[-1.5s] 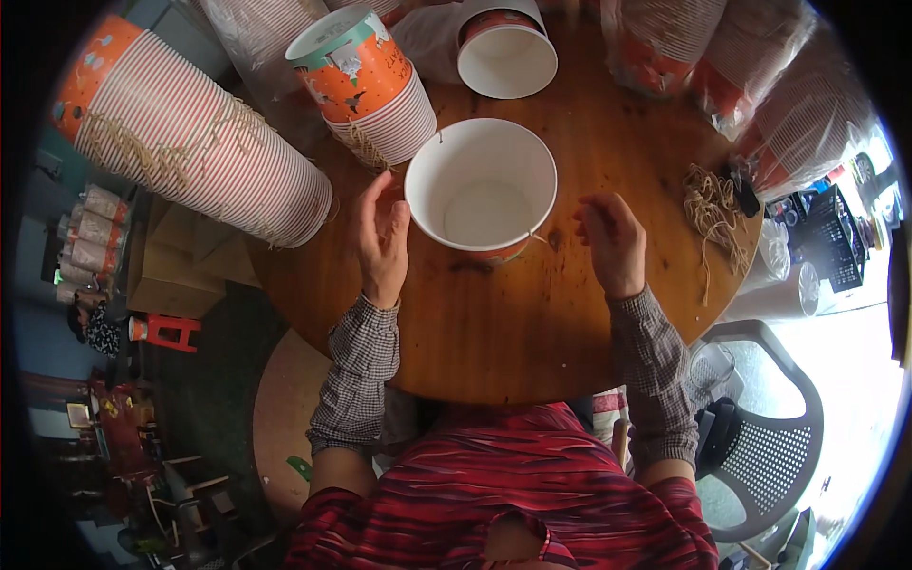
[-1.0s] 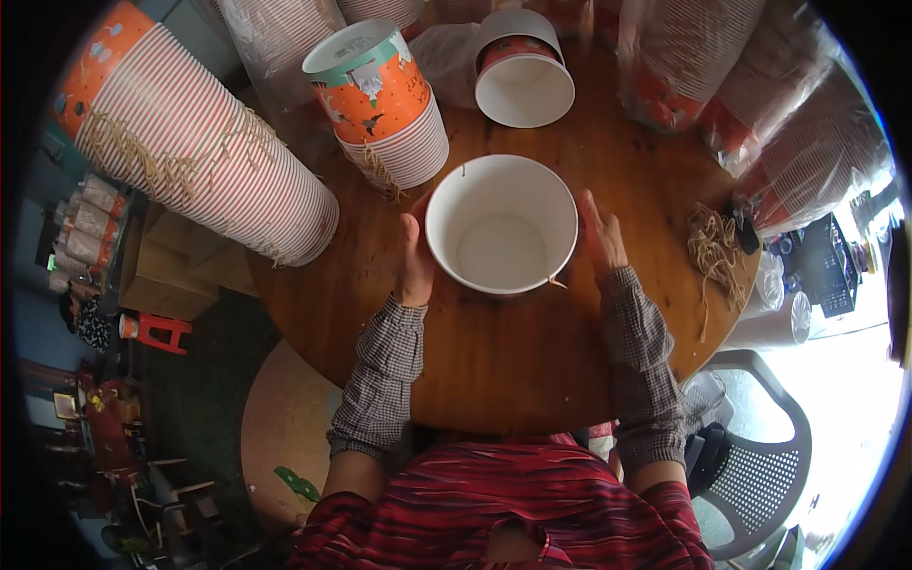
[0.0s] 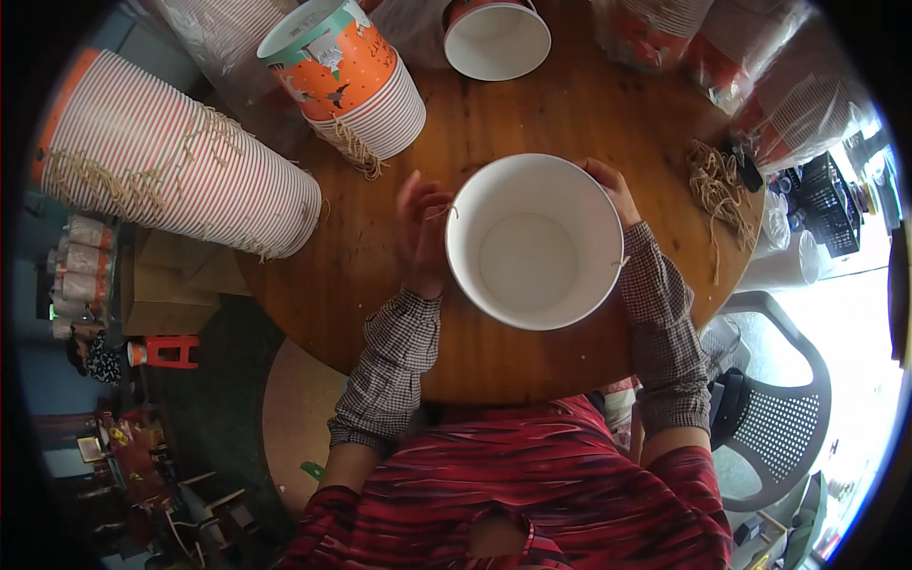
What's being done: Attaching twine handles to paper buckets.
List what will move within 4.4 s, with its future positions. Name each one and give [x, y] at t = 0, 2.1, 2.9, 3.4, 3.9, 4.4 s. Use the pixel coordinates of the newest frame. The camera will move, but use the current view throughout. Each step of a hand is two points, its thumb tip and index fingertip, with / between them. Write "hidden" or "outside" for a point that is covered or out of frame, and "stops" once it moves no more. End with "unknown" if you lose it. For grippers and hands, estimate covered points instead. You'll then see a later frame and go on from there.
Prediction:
orange Halloween paper bucket: [534, 242] [301, 28] [332, 53] [334, 60] [340, 64] [346, 66]
left hand: [433, 206]/[420, 174] [383, 153]/[361, 146] [366, 129]/[357, 130] stops
right hand: [574, 172]/[567, 175] outside [327, 2]/outside [306, 23]/[311, 3] [319, 22]/[317, 12] [321, 28]/[326, 12]

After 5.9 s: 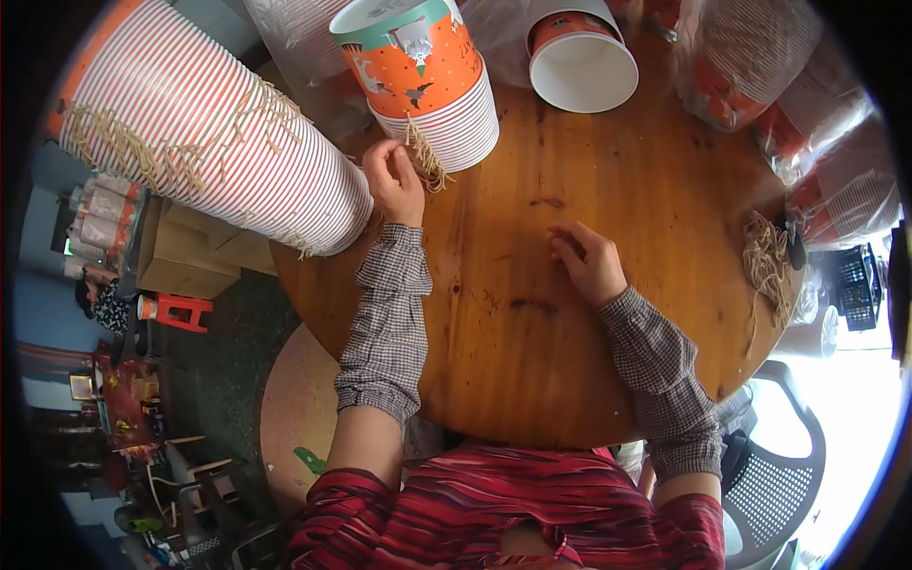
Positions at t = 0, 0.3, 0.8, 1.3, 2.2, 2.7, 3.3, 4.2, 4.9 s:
left hand: [406, 148]/[398, 139] [399, 143]/[395, 139] [370, 119]/[378, 116] [369, 124]/[375, 122] [366, 290]/[368, 283] [347, 355]/[333, 337] [537, 464]/[545, 458] [526, 438]/[536, 430] [618, 507]/[631, 492]
right hand: [560, 242]/[557, 231] [556, 242]/[552, 233] [560, 238]/[557, 230] [554, 241]/[548, 232] [552, 224]/[548, 214] [551, 213]/[542, 203] [512, 191]/[505, 179] [531, 205]/[525, 197] [544, 237]/[536, 225]

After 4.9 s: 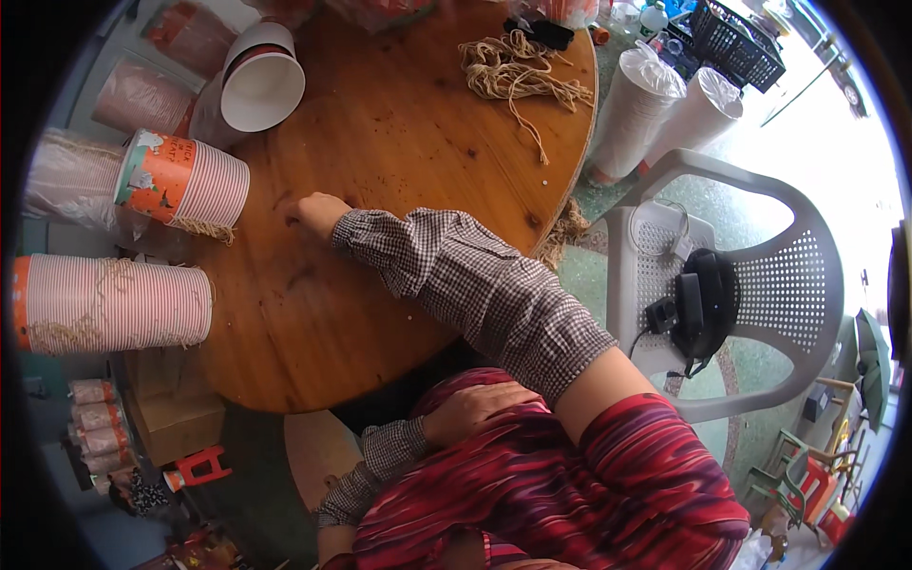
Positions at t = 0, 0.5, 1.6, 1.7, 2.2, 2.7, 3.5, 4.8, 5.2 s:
bundle of twine pieces: [517, 71] [517, 71] [421, 159] [420, 159] [407, 159] [422, 133] [520, 70] [519, 104] [519, 104]
single twine strand: hidden hidden hidden hidden hidden hidden [325, 170] [331, 157] [337, 154]
left hand: [519, 419]/[538, 394] [518, 407]/[537, 389] [406, 456]/[423, 444] [389, 458]/[405, 450] [335, 231]/[341, 222] [356, 176]/[360, 174] [254, 203]/[255, 203] [276, 214]/[285, 239] [246, 221]/[274, 242]
right hand: [298, 224]/[292, 220] [381, 90]/[377, 85] [389, 144]/[392, 130] [392, 143]/[394, 131] [364, 158]/[364, 148] [347, 144]/[351, 150] [448, 49]/[462, 46] [292, 228]/[299, 229] [297, 211]/[303, 211]

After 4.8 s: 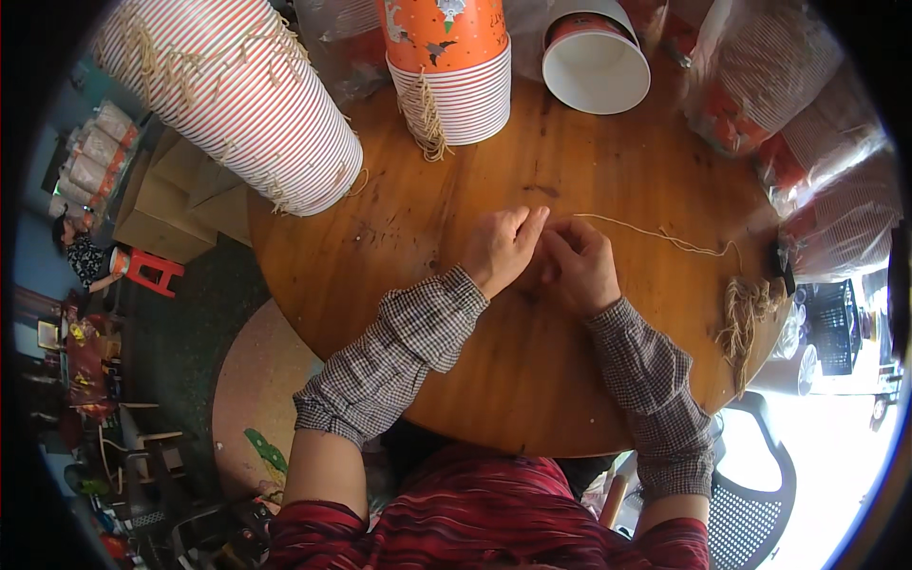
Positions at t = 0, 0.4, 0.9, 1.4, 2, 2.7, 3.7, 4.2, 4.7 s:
single twine strand: [648, 232] [653, 235] [652, 233] [643, 235] [646, 230] [694, 249] [725, 250] stops
left hand: [548, 209]/[522, 232] [513, 180]/[511, 225] [539, 205]/[522, 240] [546, 228]/[539, 231] [547, 223]/[540, 226] [547, 140]/[538, 124] [549, 83]/[534, 59] [555, 80]/[542, 76] [563, 83]/[545, 65]
right hand: [544, 235]/[542, 238] [564, 226]/[564, 230] [556, 233]/[557, 235] [562, 230]/[562, 232] [566, 229]/[568, 226] [634, 154]/[636, 154] [663, 90]/[658, 92] [658, 94]/[650, 97] [650, 89]/[642, 91]

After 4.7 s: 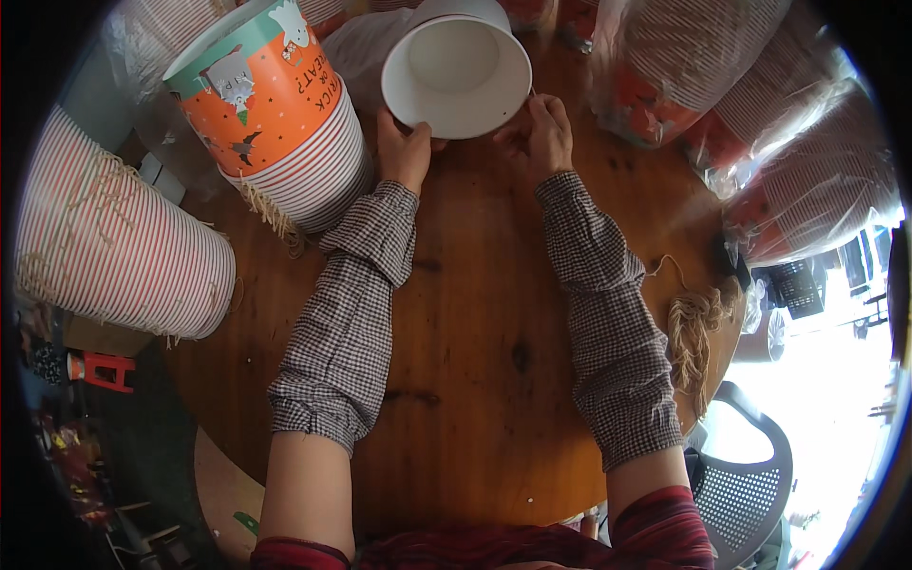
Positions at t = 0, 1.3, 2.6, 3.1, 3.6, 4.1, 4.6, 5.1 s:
orange Halloween paper bucket: [456, 77] [383, 387] [377, 332] [357, 317] [364, 318] [375, 336] [385, 307] [385, 316]
single twine strand: [658, 266] [614, 283] [574, 293] stops
left hand: [428, 116]/[405, 98] [442, 428]/[429, 375] [391, 364]/[399, 361] [413, 361]/[411, 366] [421, 367]/[416, 371] [419, 367]/[411, 366] [433, 336]/[418, 316] [433, 340]/[417, 310]
right hand: [536, 95]/[527, 99] [519, 276]/[510, 274] [447, 360]/[449, 353] [435, 379]/[435, 370] [440, 366]/[448, 359] [439, 371]/[444, 366] [456, 333]/[456, 332] [457, 335]/[453, 324]

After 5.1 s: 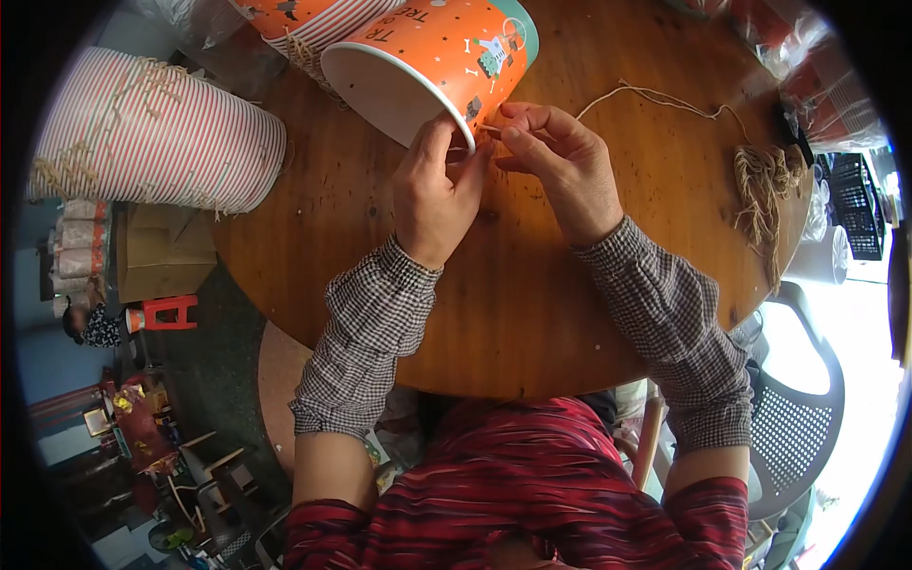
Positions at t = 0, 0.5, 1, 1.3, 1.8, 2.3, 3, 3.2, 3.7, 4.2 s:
orange Halloween paper bucket: [432, 68] [429, 72] [450, 70] [440, 66] [417, 75] [405, 65] [423, 68] [419, 64] [412, 67] [406, 73]
single twine strand: [627, 87] [626, 88] [629, 89] [627, 89] [624, 88] [626, 121] [631, 122] [640, 119] [615, 127] [618, 128]
left hand: [489, 146]/[470, 110] [492, 149]/[476, 111] [493, 158]/[490, 131] [472, 146]/[473, 133] [471, 144]/[470, 137] [475, 134]/[481, 119] [493, 154]/[494, 140] [486, 147]/[486, 136] [472, 136]/[477, 127] [474, 140]/[481, 126]
right hand: [513, 129]/[509, 124] [511, 130]/[509, 120] [499, 145]/[507, 136] [493, 155]/[498, 133] [487, 159]/[496, 135] [502, 171]/[496, 152] [530, 154]/[513, 141] [533, 127]/[529, 109] [497, 148]/[501, 137] [511, 150]/[517, 145]

